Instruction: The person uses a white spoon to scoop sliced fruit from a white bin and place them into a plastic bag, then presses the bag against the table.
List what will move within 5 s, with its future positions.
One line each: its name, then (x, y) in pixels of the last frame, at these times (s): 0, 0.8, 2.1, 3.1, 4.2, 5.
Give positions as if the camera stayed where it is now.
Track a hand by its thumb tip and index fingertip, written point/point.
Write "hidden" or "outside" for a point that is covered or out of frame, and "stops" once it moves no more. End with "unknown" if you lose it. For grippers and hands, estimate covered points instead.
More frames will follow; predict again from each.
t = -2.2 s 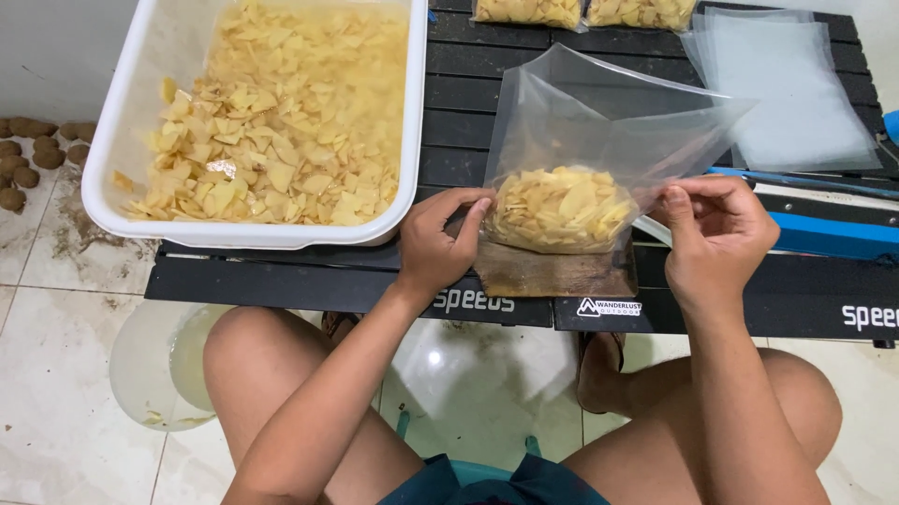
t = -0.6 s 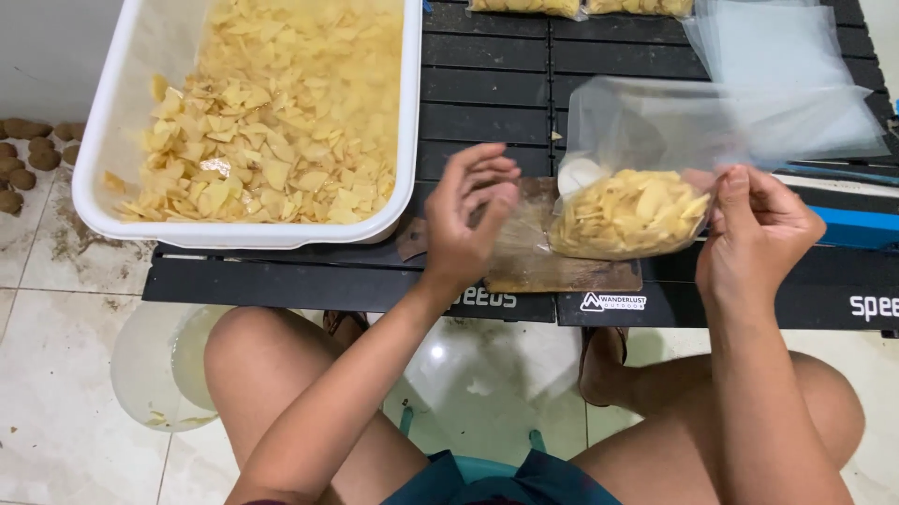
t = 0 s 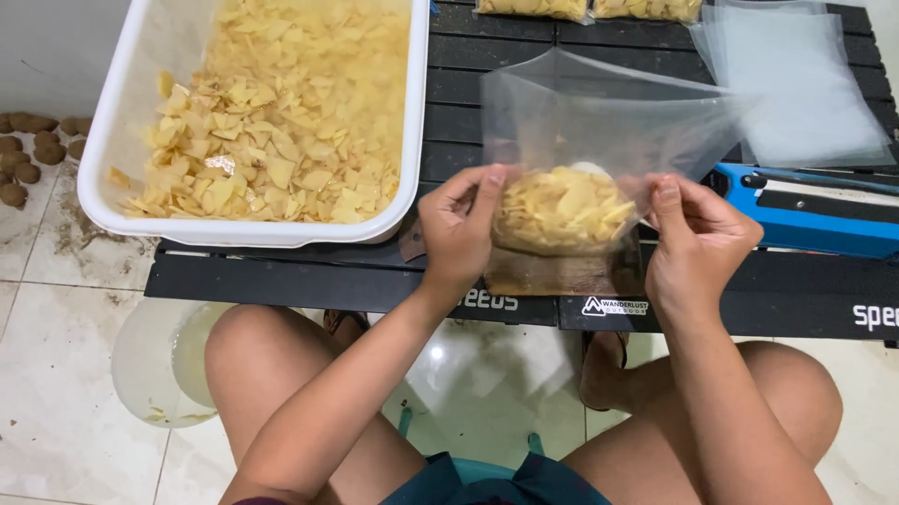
clear plastic bag of yellow slices: (569, 182) (562, 197) (558, 212) (552, 220) (552, 219) (541, 216)
white plastic spoon: (593, 171) (593, 171) (593, 171) (593, 171) (678, 169) (416, 221)
left hand: (501, 175)/(517, 171) (485, 179)/(494, 184) (504, 203)/(513, 225) (543, 288)/(530, 197) (542, 291)/(499, 172) (541, 296)/(503, 180)
right hand: (663, 178)/(657, 174) (658, 196)/(638, 213) (571, 231)/(588, 206) (707, 209)/(673, 195) (795, 186)/(779, 140) (627, 176)/(617, 193)

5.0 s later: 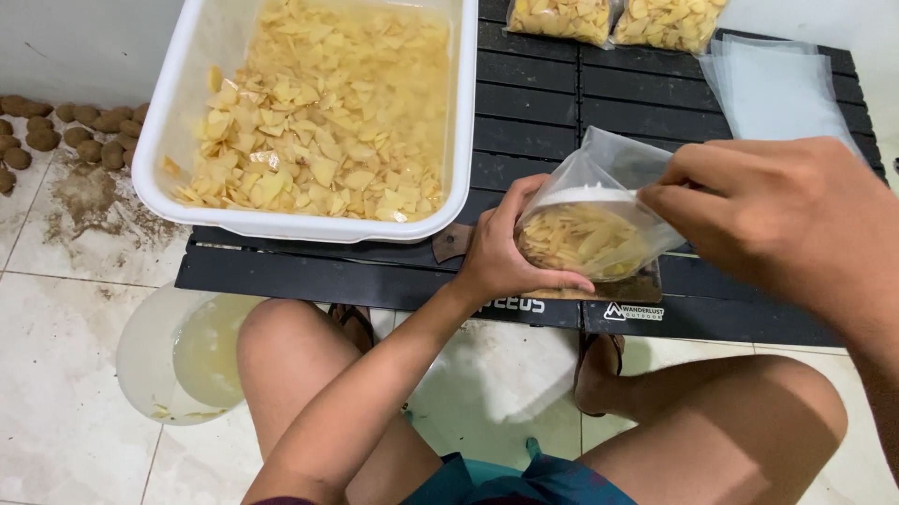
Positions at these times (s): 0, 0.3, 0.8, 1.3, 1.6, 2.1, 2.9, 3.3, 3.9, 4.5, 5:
white plastic spoon: (625, 196) (680, 185) (759, 172) (692, 172) (689, 187) (681, 200) (668, 203) (672, 198) (663, 204) (666, 168) (643, 188)
left hand: (589, 291)/(552, 183) (590, 281)/(557, 189) (592, 285)/(560, 194) (592, 285)/(563, 194) (587, 291)/(562, 192) (588, 289)/(568, 192) (587, 286)/(566, 193) (587, 288)/(569, 195) (588, 288)/(566, 192) stops
right hand: (678, 184)/(667, 199) (710, 196)/(714, 174) (821, 165)/(814, 155) (740, 152)/(712, 137) (755, 158)/(695, 138) (720, 172)/(692, 155) (705, 185)/(678, 175) (725, 171)/(688, 170) (709, 181)/(674, 175) (713, 150)/(686, 134) (683, 151)/(669, 150)

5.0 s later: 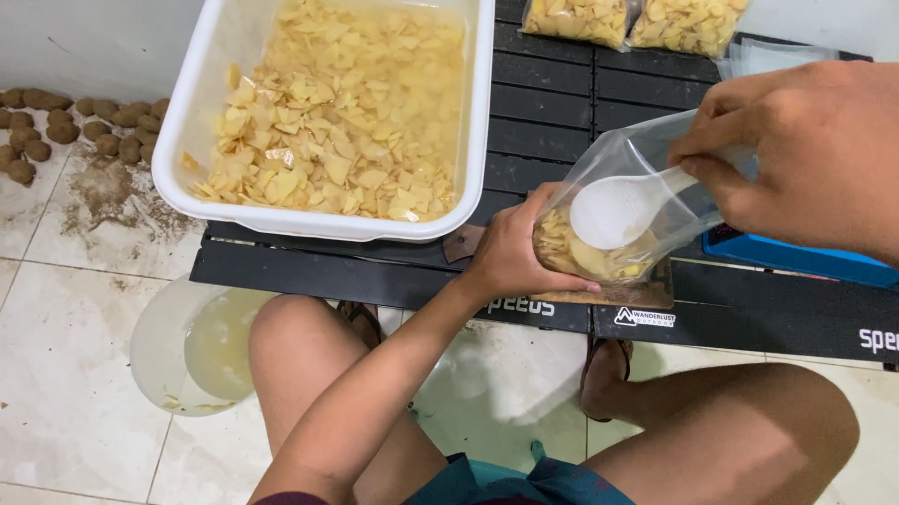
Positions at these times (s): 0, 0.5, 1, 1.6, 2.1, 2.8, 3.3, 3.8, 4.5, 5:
clear plastic bag of yellow slices: (607, 217) (601, 211) (618, 212) (630, 216) (616, 211) stops
white plastic spoon: (655, 191) (639, 214) (849, 137) hidden hidden hidden (616, 202) stops
left hand: (597, 291)/(574, 192) (595, 290)/(582, 193) (598, 286)/(589, 193) (609, 287)/(594, 195) (601, 270)/(583, 200) (556, 215)/(553, 193) (533, 193)/(527, 208) (552, 224)/(539, 199) (522, 209)/(529, 208) (554, 209)/(558, 206)
right hand: (696, 155)/(683, 154) (693, 183)/(667, 176) (872, 178)/(858, 175) (669, 229)/(655, 217) (647, 247)/(662, 236) (654, 232)/(669, 227) (686, 222)/(694, 222) (680, 222)/(685, 222) (689, 224)/(691, 229) (683, 229)/(682, 233)

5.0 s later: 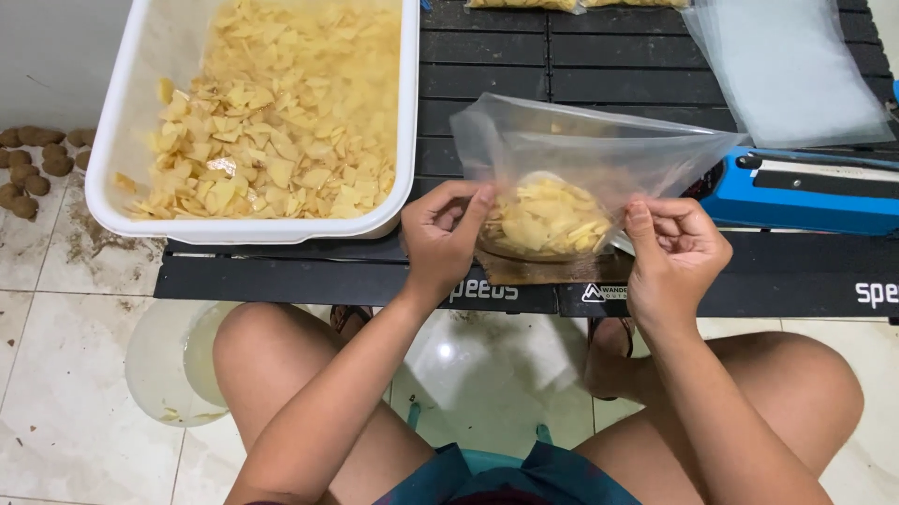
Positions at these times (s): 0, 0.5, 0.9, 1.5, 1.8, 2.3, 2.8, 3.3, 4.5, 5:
clear plastic bag of yellow slices: (555, 187) (551, 197) (547, 177) (556, 167) (553, 178) (553, 197) (554, 215) (549, 203) (548, 188) (549, 212)
left hand: (491, 194)/(498, 191) (472, 185)/(490, 188) (470, 175)/(481, 191) (551, 234)/(535, 148) (552, 215)/(535, 170) (515, 191)/(505, 190) (522, 194)/(514, 191) (499, 181)/(506, 192) (459, 153)/(504, 202) (473, 193)/(484, 231)
right hand: (637, 200)/(639, 205) (647, 199)/(646, 210) (635, 191)/(636, 202) (556, 212)/(614, 165) (568, 197)/(599, 173) (589, 194)/(602, 194) (577, 207)/(592, 187) (613, 194)/(603, 196) (633, 168)/(600, 198) (615, 203)/(593, 231)

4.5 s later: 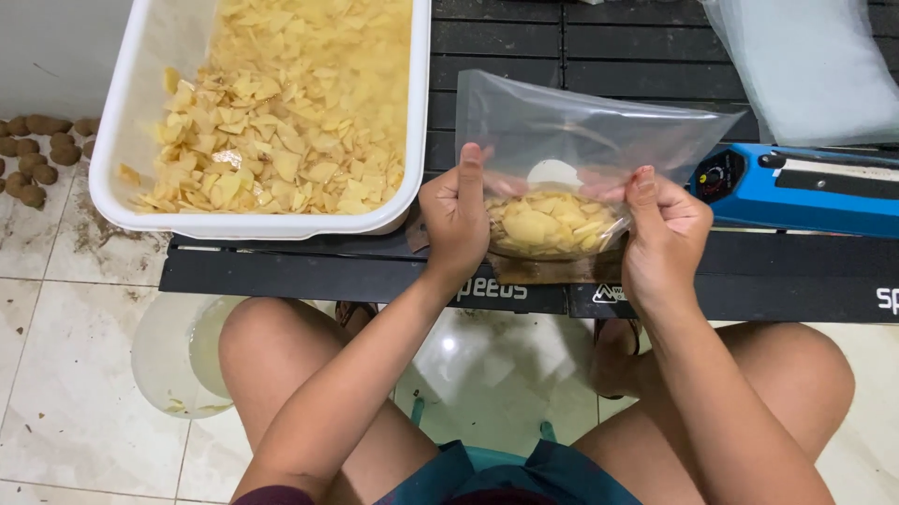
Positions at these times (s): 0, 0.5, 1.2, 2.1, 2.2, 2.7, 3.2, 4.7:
clear plastic bag of yellow slices: (559, 185) (560, 210) (552, 236) (546, 237) (545, 241) (553, 233) (552, 216) (557, 195)
left hand: (468, 149)/(513, 199) (481, 190)/(492, 229) (468, 214)/(464, 243) (484, 201)/(530, 183) (519, 280)/(531, 197) (538, 291)/(530, 199) (487, 232)/(480, 191) (470, 193)/(475, 173)
right hand: (648, 165)/(612, 196) (629, 202)/(605, 231) (624, 225)/(630, 244) (624, 220)/(628, 254) (625, 207)/(622, 244) (671, 195)/(646, 211) (646, 196)/(644, 206) (640, 201)/(682, 147)

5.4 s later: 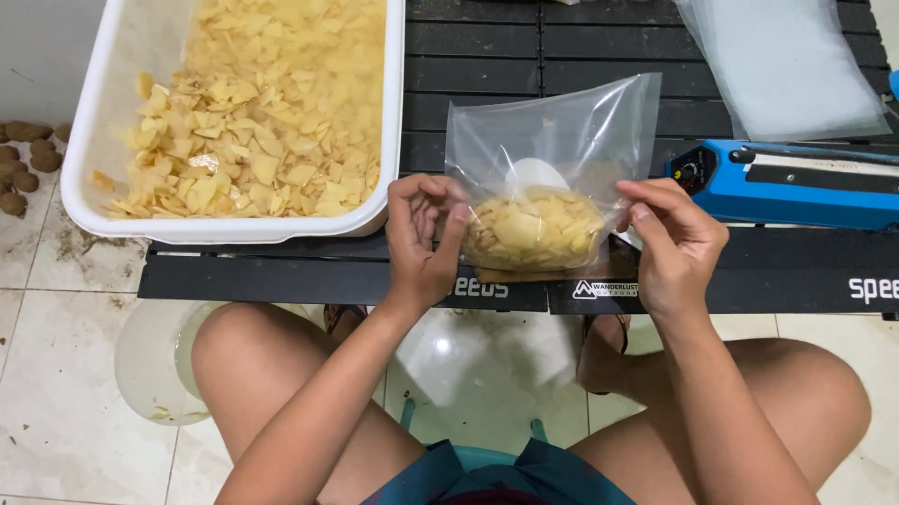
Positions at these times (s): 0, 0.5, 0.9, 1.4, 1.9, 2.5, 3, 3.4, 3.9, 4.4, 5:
clear plastic bag of yellow slices: (542, 194) (545, 191) (547, 185) (549, 190) (548, 199) (536, 221) (541, 198) (545, 253) (544, 254) (545, 259) (539, 261)
left hand: (459, 204)/(445, 194) (464, 193)/(469, 215) (458, 198)/(470, 211) (484, 208)/(493, 208) (488, 200)/(512, 200) (460, 186)/(486, 180) (474, 180)/(476, 155) (469, 269)/(471, 237) (471, 276)/(486, 271) (474, 308)/(486, 288) (461, 305)/(477, 274)
right hand: (628, 206)/(622, 188) (619, 202)/(627, 190) (629, 202)/(639, 190) (623, 214)/(628, 193) (612, 206)/(619, 190) (627, 192)/(632, 179) (629, 195)/(637, 178) (601, 297)/(611, 279) (604, 296)/(613, 283) (625, 287)/(624, 273) (622, 291)/(617, 277)

